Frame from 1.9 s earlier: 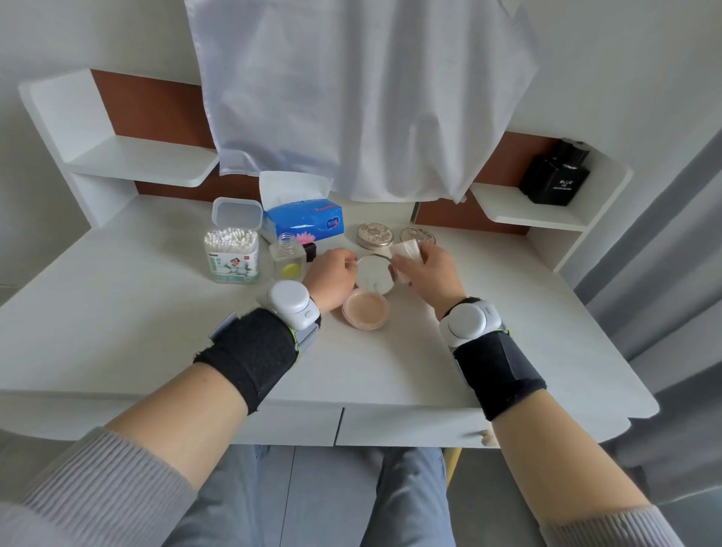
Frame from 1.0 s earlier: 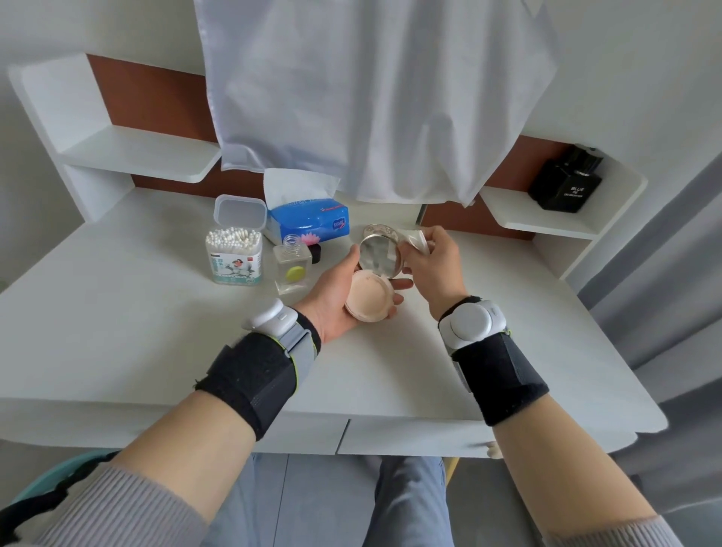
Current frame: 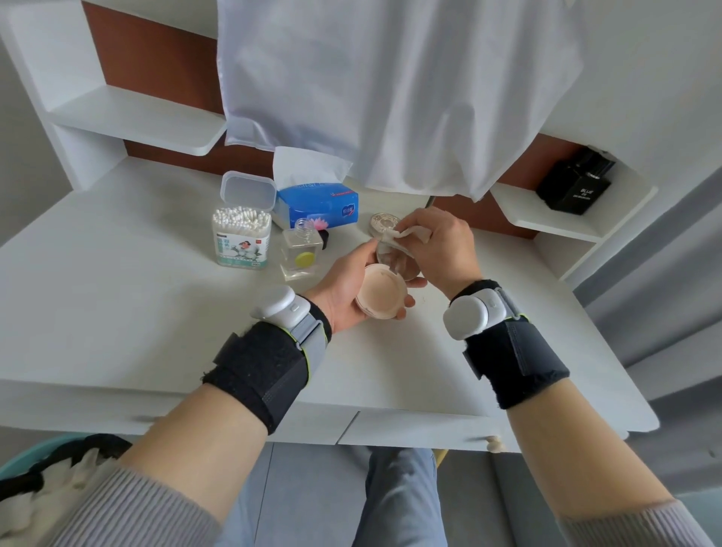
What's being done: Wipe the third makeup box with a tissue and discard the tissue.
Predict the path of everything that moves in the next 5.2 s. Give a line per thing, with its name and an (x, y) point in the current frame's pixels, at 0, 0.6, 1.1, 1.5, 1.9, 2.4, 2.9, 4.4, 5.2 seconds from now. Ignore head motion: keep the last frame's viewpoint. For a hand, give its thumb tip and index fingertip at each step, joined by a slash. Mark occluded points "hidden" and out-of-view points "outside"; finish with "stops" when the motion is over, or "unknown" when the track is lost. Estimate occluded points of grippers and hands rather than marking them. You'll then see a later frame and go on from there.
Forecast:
white tissue: (404, 237) (392, 261) (416, 251) (390, 249) (396, 268) (416, 266) (413, 247) (422, 246) (409, 245)
left hand: (382, 237)/(416, 266) (366, 216)/(412, 266) (365, 218)/(413, 263) (364, 219)/(412, 265) (364, 216)/(415, 264) (365, 215)/(418, 266) (367, 221)/(410, 259) (365, 215)/(398, 254) (361, 212)/(409, 258)
right hand: (400, 235)/(397, 233) (401, 263)/(385, 258) (442, 248)/(420, 250) (404, 246)/(381, 245) (413, 258)/(386, 264) (443, 257)/(416, 264) (433, 246)/(413, 241) (420, 253)/(435, 252) (396, 256)/(406, 238)

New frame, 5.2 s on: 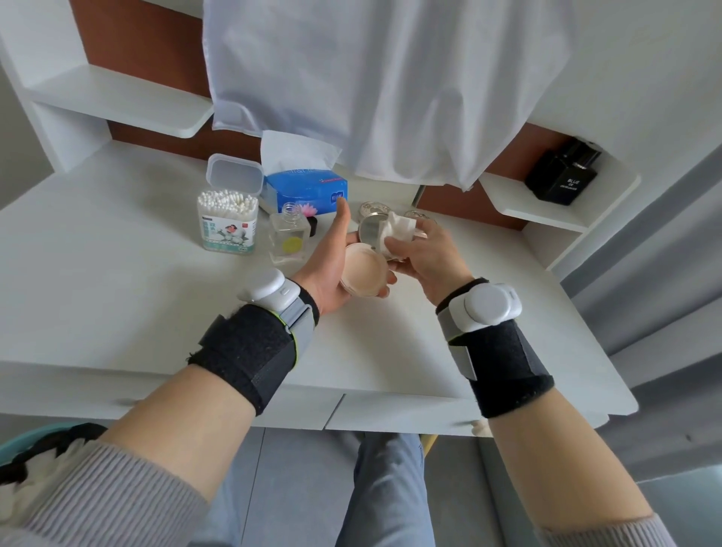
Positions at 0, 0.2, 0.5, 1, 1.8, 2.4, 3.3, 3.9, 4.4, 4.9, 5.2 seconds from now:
round rose-gold powder compact: (364, 265) (367, 266) (364, 268) (366, 268) (364, 268) (370, 263) (362, 261) (364, 259) (353, 253) (353, 257) (365, 250)
white tissue: (397, 232) (402, 215) (375, 222) (388, 210) (372, 215) (425, 212) (385, 219) (413, 210) (392, 218) (380, 241) (421, 252)
left hand: (349, 197)/(396, 244) (353, 198)/(396, 244) (347, 195)/(401, 241) (353, 197)/(401, 246) (347, 192)/(404, 237) (347, 196)/(403, 237) (339, 204)/(388, 233) (342, 203)/(390, 238) (316, 205)/(372, 230) (334, 208)/(363, 234) (349, 202)/(357, 231)
right hand: (384, 242)/(395, 225) (389, 220)/(402, 218) (367, 236)/(396, 207) (372, 214)/(405, 208) (363, 227)/(398, 194) (420, 219)/(432, 196) (381, 224)/(401, 206) (408, 217)/(411, 208) (392, 222)/(396, 206) (386, 241)/(388, 219) (422, 256)/(419, 254)

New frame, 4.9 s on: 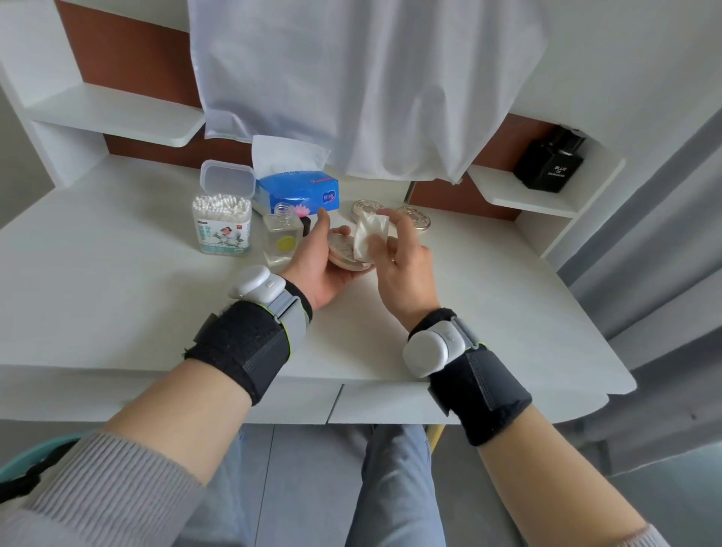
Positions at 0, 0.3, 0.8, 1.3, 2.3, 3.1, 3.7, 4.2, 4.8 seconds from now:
round rose-gold powder compact: (345, 253) (354, 243) (381, 232) (376, 225) (397, 199) hidden hidden (454, 246) (454, 246)
white tissue: (370, 235) (412, 244) (397, 232) (387, 230) (396, 220) (498, 228) (454, 217) (389, 203) outside
left hand: (325, 206)/(356, 230) (339, 199)/(348, 227) (390, 208)/(369, 223) (381, 201)/(397, 216) (405, 180)/(407, 190) (482, 226)/(474, 225) (444, 164)/(469, 188) (320, 165)/(389, 209) outside
right hand: (376, 234)/(376, 213) (412, 248)/(410, 246) (390, 240)/(389, 237) (385, 245)/(383, 238) (387, 222)/(390, 227) (498, 227)/(496, 225) (457, 222)/(452, 212) (398, 211)/(389, 203) outside

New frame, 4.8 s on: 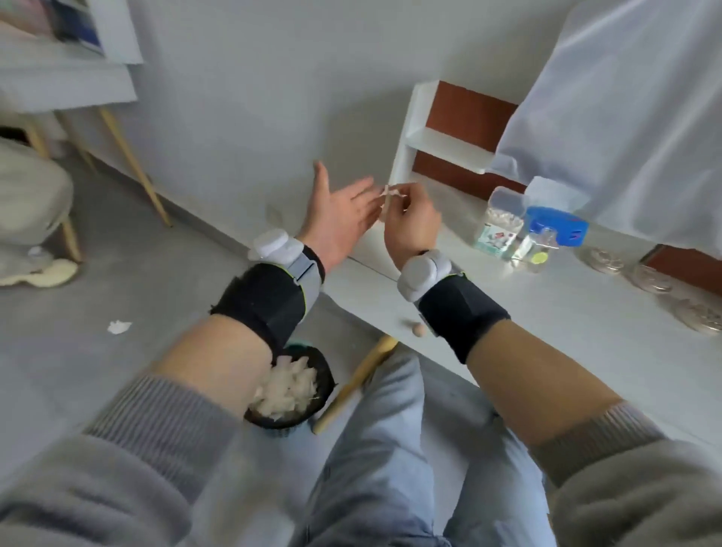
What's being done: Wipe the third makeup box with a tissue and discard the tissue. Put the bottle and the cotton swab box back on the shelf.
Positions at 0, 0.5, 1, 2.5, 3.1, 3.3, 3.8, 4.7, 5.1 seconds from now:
white tissue: (391, 193) (273, 317) hidden hidden hidden hidden hidden hidden hidden
clear glass bottle with yellow label: (535, 252) (535, 252) (535, 252) (538, 252) (530, 255) (542, 251) (518, 157) (437, 116) (434, 115)
small black bottle cap: hidden hidden hidden (569, 233) (552, 236) (558, 232) (531, 138) (445, 95) (443, 92)
left hand: (322, 161)/(377, 184) (258, 266)/(264, 262) (370, 216)/(377, 215) (547, 243)/(544, 233) (546, 262)/(537, 241) (554, 257)/(549, 241) (524, 162)/(526, 142) (446, 139)/(442, 146) (450, 143)/(449, 150)
right hand: (399, 195)/(392, 194) (289, 290)/(277, 276) (399, 229)/(384, 217) (572, 230)/(570, 226) (550, 244)/(550, 234) (547, 242)/(554, 223) (527, 158)/(530, 129) (441, 112)/(447, 88) (449, 111)/(469, 79)

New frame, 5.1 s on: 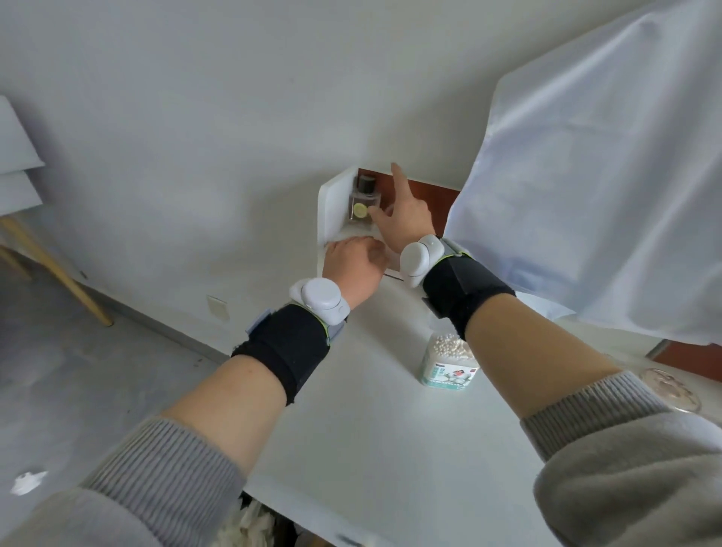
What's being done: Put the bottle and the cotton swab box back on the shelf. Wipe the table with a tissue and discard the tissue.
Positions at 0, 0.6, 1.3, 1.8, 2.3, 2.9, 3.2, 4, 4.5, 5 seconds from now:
clear cotton swab box: (450, 363) (453, 361) (457, 361) (459, 338) (423, 247) (393, 212) (392, 210) (397, 215) stops
white tissue: (545, 316) (545, 316) (545, 316) (545, 316) (545, 316) (545, 316) (545, 316) (545, 316) (532, 296) (568, 259)
left hand: (383, 250)/(386, 253) (464, 377)/(434, 305) (466, 370)/(444, 330) (470, 356)/(449, 321) (426, 254)/(407, 227) (382, 251)/(379, 236) (388, 250)/(379, 231) (501, 352)/(497, 330) (493, 338)/(488, 318) (501, 294)/(502, 294)
right hand: (377, 207)/(395, 165) (461, 296)/(455, 292) (479, 359)/(461, 347) (474, 350)/(466, 316) (432, 248)/(431, 219) (406, 211)/(405, 186) (411, 223)/(409, 184) (532, 312)/(523, 288) (543, 256)/(528, 255) (608, 226)/(592, 225)

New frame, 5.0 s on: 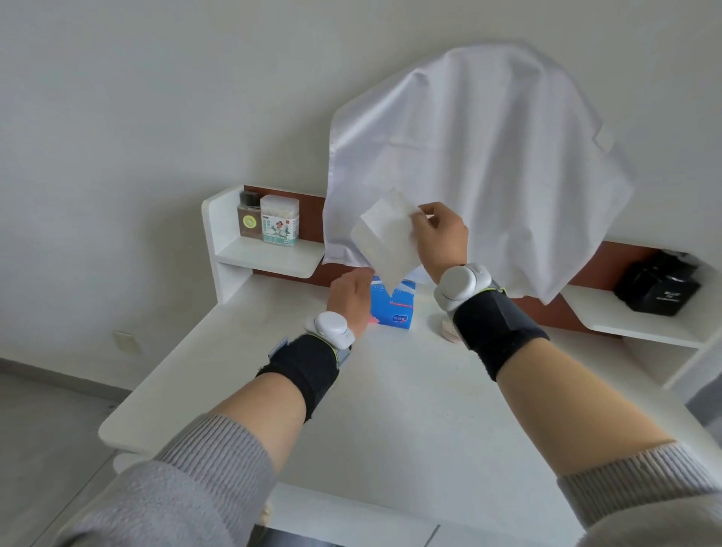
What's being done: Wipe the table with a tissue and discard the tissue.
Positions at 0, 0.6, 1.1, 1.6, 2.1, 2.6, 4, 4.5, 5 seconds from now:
white tissue: (387, 237) (453, 289) (577, 402) (560, 426) (586, 412) (514, 388) (24, 449) outside (279, 332)
left hand: (365, 275)/(370, 277) (436, 284)/(449, 284) (561, 381)/(586, 392) (518, 362)/(540, 363) (426, 352)/(435, 345) (351, 342)/(361, 340) outside outside/(24, 405) (251, 352)/(253, 328)
right hand: (419, 213)/(411, 214) (478, 273)/(477, 257) (558, 377)/(566, 366) (591, 442)/(578, 412) (529, 404)/(532, 412) (450, 374)/(470, 360) (55, 466)/(6, 450) (46, 408)/(19, 386) (320, 341)/(303, 309)

